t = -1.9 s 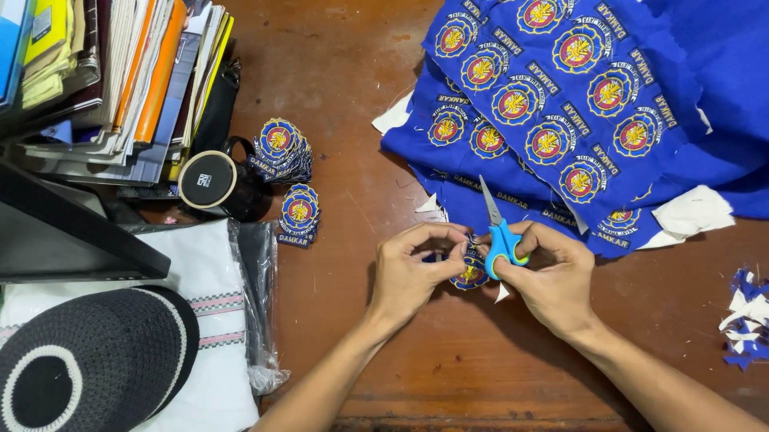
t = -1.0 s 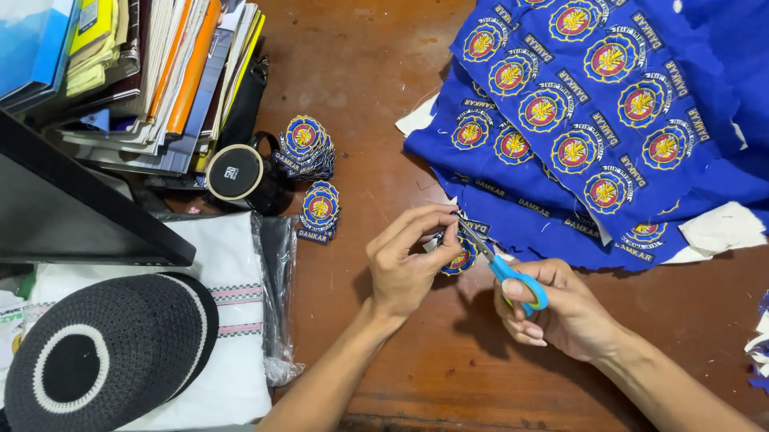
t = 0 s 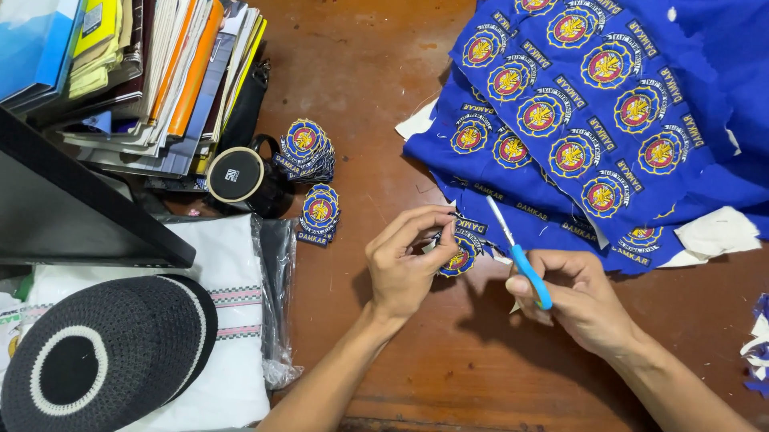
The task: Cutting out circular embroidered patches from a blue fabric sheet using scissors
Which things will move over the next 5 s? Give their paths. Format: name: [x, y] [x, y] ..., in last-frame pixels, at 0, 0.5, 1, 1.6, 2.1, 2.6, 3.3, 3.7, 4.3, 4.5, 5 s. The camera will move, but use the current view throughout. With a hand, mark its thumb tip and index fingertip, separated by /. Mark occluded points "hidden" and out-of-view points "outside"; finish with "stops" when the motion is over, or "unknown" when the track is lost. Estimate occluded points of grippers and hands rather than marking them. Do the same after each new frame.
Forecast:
blue-handled scissors: [518, 254] [533, 225] [538, 222] [529, 225] [544, 233] [541, 215] [518, 231] [520, 230] [506, 236] [515, 231] [515, 243]
embroidered DAMKAR patch: [457, 252] [485, 254] [487, 255] [463, 251] [455, 243] [453, 232] [470, 261] [470, 250] [439, 227] stops
left hand: [453, 225]/[453, 219] [458, 227]/[459, 222] [453, 238]/[453, 226] [464, 228]/[464, 222] [455, 228]/[451, 215] [454, 228]/[448, 198] [486, 263]/[479, 224] [498, 266]/[487, 239] [462, 231]/[454, 213] stops
right hand: [512, 284]/[545, 302] [513, 250]/[547, 273] [517, 243]/[549, 262] [508, 252]/[531, 261] [531, 253]/[548, 254] [524, 242]/[531, 239] [508, 257]/[529, 249] [512, 260]/[530, 253] [493, 271]/[503, 271] [502, 264]/[513, 270] [509, 271]/[522, 286]

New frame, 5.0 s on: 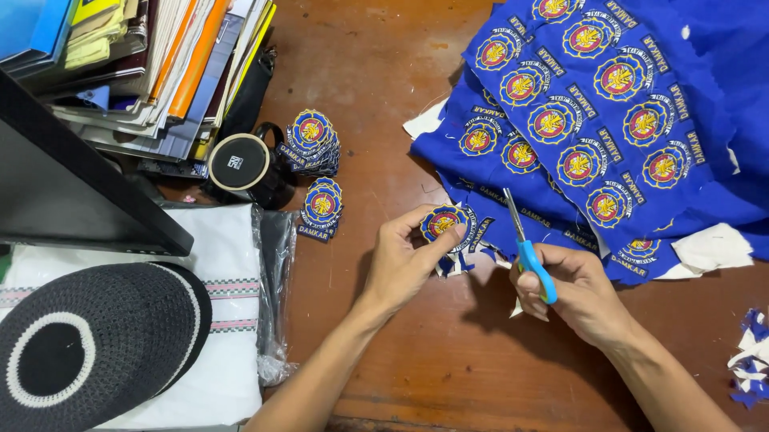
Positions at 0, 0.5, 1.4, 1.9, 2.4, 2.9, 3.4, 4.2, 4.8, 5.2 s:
blue-handled scissors: [525, 248] [526, 242] [529, 273] [525, 290] [519, 294] [516, 293] [516, 293] [517, 286] [518, 291] [514, 298]
embroidered DAMKAR patch: [448, 227] [447, 228] [448, 215] [466, 225] [468, 233] [467, 235] [465, 232] [463, 221] [462, 223] [466, 238]
left hand: [468, 229]/[462, 217] [460, 231]/[460, 228] [460, 240]/[462, 210] [463, 250]/[465, 234] [461, 257]/[457, 237] [459, 258]/[457, 239] [461, 258]/[459, 236] [459, 248]/[458, 230] [458, 249]/[457, 229] [457, 264]/[458, 241]
right hand: [518, 275]/[528, 291] [514, 275]/[532, 271] [542, 306]/[524, 301] [536, 333]/[557, 320] [537, 339]/[557, 320] [532, 340]/[557, 325] [532, 337]/[555, 323] [528, 330]/[550, 319] [531, 334]/[550, 320] [532, 346]/[562, 323]

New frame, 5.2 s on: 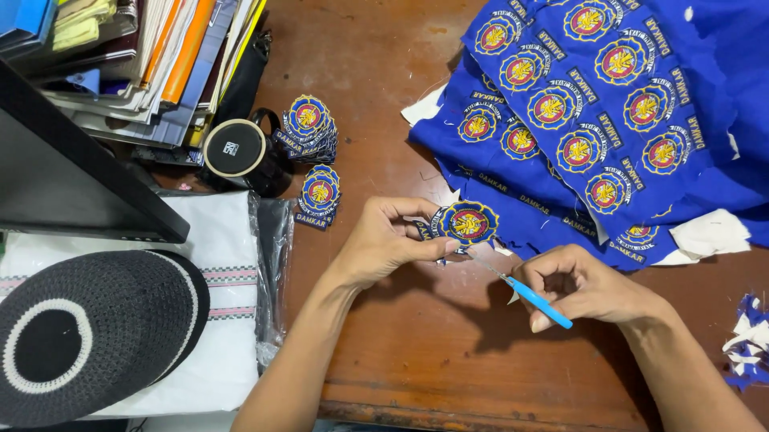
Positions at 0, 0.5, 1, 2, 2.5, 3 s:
blue-handled scissors: [513, 283] [511, 288] [521, 270] [538, 226] [532, 220] [535, 215]
embroidered DAMKAR patch: [465, 223] [465, 231] [459, 214] [445, 192] [449, 191] [464, 203]
left hand: [456, 248]/[457, 226] [455, 255]/[457, 235] [457, 237]/[460, 224] [401, 186]/[435, 195] [433, 189]/[453, 187] [455, 203]/[466, 190]
right hand: [530, 330]/[560, 307] [529, 334]/[559, 308] [537, 318]/[566, 301] [532, 258]/[550, 264] [516, 249]/[533, 259] [531, 235]/[538, 237]

